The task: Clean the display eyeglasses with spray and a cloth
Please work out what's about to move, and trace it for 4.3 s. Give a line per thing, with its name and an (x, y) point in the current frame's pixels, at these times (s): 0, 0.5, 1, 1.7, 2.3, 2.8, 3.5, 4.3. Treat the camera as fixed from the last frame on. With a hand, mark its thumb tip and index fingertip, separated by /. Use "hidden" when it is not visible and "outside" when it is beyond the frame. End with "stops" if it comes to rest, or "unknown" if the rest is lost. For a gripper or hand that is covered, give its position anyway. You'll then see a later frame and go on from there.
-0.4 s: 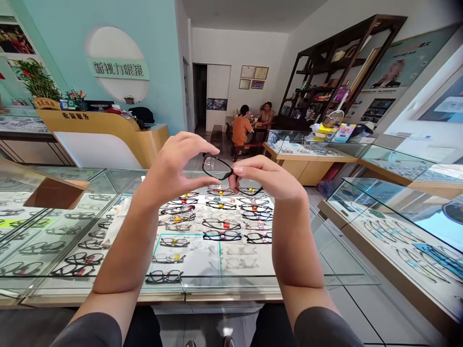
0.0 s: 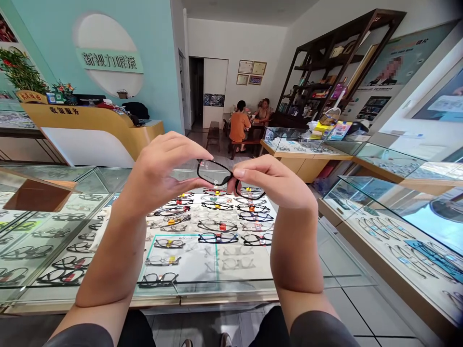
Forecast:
black rectangular eyeglasses: (231, 178) (216, 137) (215, 132) (216, 132) (211, 132) (208, 134) (208, 127) (206, 128)
left hand: (218, 188)/(209, 163) (200, 149)/(185, 123) (196, 148)/(178, 112) (199, 144)/(181, 123) (203, 142)/(178, 127) (202, 147)/(174, 127) (194, 142)/(172, 120) (202, 145)/(168, 114)
right hand: (231, 169)/(231, 195) (235, 162)/(250, 124) (242, 149)/(251, 127) (245, 149)/(249, 127) (238, 144)/(240, 130) (232, 146)/(232, 136) (238, 143)/(243, 122) (234, 145)/(241, 124)

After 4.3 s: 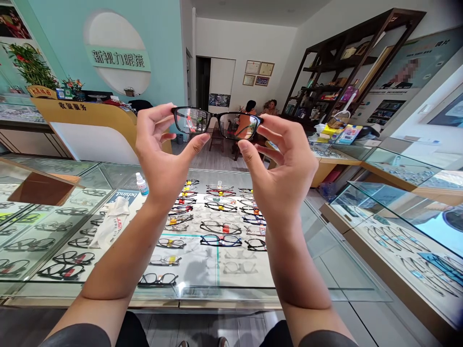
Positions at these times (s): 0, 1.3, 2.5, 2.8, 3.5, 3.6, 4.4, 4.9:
black rectangular eyeglasses: (216, 122) (218, 124) (221, 127) (218, 126) (216, 134) (216, 134) (220, 132) (211, 134)
left hand: (211, 141)/(175, 107) (212, 139)/(176, 108) (209, 145)/(186, 115) (207, 144)/(182, 114) (218, 148)/(174, 114) (219, 150)/(172, 115) (213, 145)/(188, 120) (209, 141)/(186, 113)
right hand: (247, 142)/(255, 119) (247, 143)/(255, 120) (247, 143)/(250, 123) (254, 138)/(249, 123) (255, 125)/(247, 119) (251, 126)/(245, 117) (259, 124)/(248, 122) (238, 143)/(236, 136)

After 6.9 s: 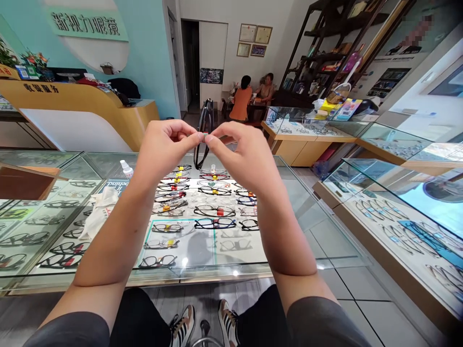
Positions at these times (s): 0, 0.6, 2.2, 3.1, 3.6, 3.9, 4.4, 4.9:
black rectangular eyeglasses: (204, 134) (216, 197) (212, 201) stops
round black eyeglasses with yellow tag: (214, 190) hidden (216, 188) (200, 165) (193, 171) (199, 177) stops
left hand: (204, 136)/(198, 143) (216, 197)/(213, 198) (220, 191)/(216, 190) (200, 157)/(198, 159) (191, 173)/(189, 175) (198, 179)/(194, 181) stops
right hand: (207, 136)/(211, 146) (218, 143)/(233, 155) (220, 153)/(228, 158) (212, 163)/(209, 171) (202, 181)/(205, 183) (207, 184)/(210, 186) (203, 182)/(208, 187) (209, 186)/(211, 189)

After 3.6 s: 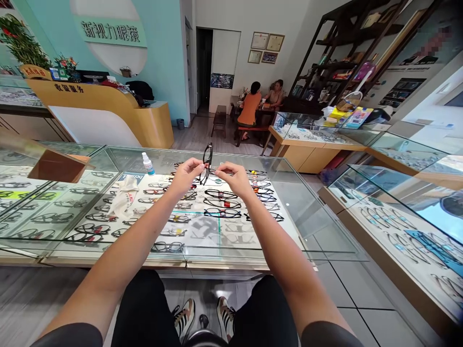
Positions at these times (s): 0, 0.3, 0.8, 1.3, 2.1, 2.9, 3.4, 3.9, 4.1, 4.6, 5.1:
round black eyeglasses with yellow tag: (207, 164) (212, 169) (212, 170) (213, 171) (212, 170) (212, 167) (209, 166) (211, 167) (212, 169) (214, 170) (198, 158)
left hand: (206, 164)/(203, 168) (212, 170)/(206, 173) (213, 170)/(207, 173) (213, 171)/(208, 174) (213, 171)/(207, 173) (211, 169)/(207, 171) (206, 167)/(205, 170) (208, 169)/(207, 172) (210, 171)/(209, 173) (211, 171)/(209, 174) (199, 159)/(196, 162)
right hand: (215, 173)/(217, 175) (218, 176)/(221, 178) (215, 173)/(219, 178) (220, 177)/(221, 180) (219, 179)/(221, 182) (210, 174)/(216, 178) (231, 161)/(230, 165) (227, 161)/(238, 156) (215, 168)/(231, 155) (224, 172)/(231, 153) (220, 177)/(223, 160)

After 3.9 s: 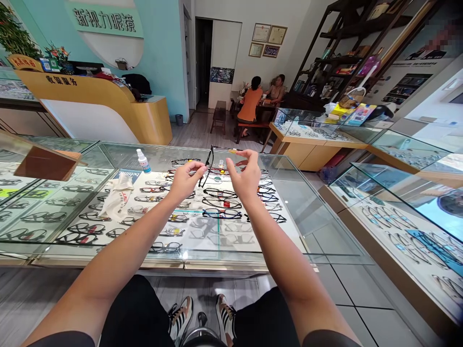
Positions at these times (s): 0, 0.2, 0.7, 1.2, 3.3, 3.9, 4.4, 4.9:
round black eyeglasses with yellow tag: (210, 166) (211, 167) (213, 168) (195, 156) (224, 158) (213, 163) (203, 167) (215, 163)
small spray bottle: (143, 161) (143, 161) (143, 161) (143, 161) (145, 154) (181, 165) (192, 171) (193, 169)
left hand: (207, 167)/(206, 170) (209, 169)/(208, 172) (210, 170)/(208, 172) (197, 157)/(194, 160) (156, 155)/(149, 153) (173, 140)/(186, 170) (198, 158)/(197, 170) (198, 161)/(197, 172)
right hand: (227, 159)/(239, 153) (214, 166)/(231, 152) (224, 170)/(232, 150) (220, 175)/(223, 158) (223, 161)/(213, 160) (214, 165)/(205, 171) (204, 171)/(197, 180) (216, 163)/(207, 167)

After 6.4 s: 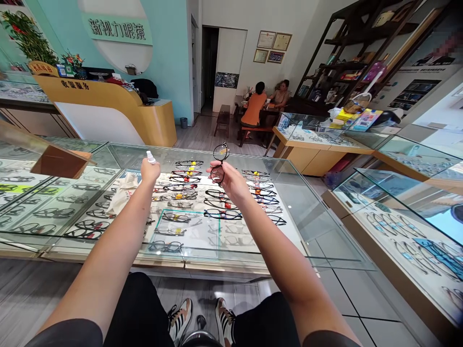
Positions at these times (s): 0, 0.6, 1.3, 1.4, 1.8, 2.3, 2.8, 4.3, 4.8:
round black eyeglasses with yellow tag: (219, 163) (220, 163) (223, 162) (224, 161) (227, 159) (226, 159) (220, 163) (213, 168) (211, 170)
white cleaning cloth: (122, 194) (130, 186) (140, 176) (151, 171) (193, 165) (199, 177) stops
left hand: (159, 166)/(153, 162) (144, 165)/(137, 154) (135, 172)/(130, 163) (144, 163)/(145, 153) (195, 149)/(189, 152) (204, 164)/(202, 166) (206, 163)/(202, 166) (198, 159)/(201, 166) (207, 165)/(202, 158)
right hand: (221, 162)/(211, 165) (220, 162)/(211, 165) (222, 160)/(213, 162) (223, 160)/(214, 162) (228, 158)/(218, 159) (228, 158)/(219, 161) (221, 162)/(213, 168) (214, 167)/(206, 175) (214, 169)/(205, 178)

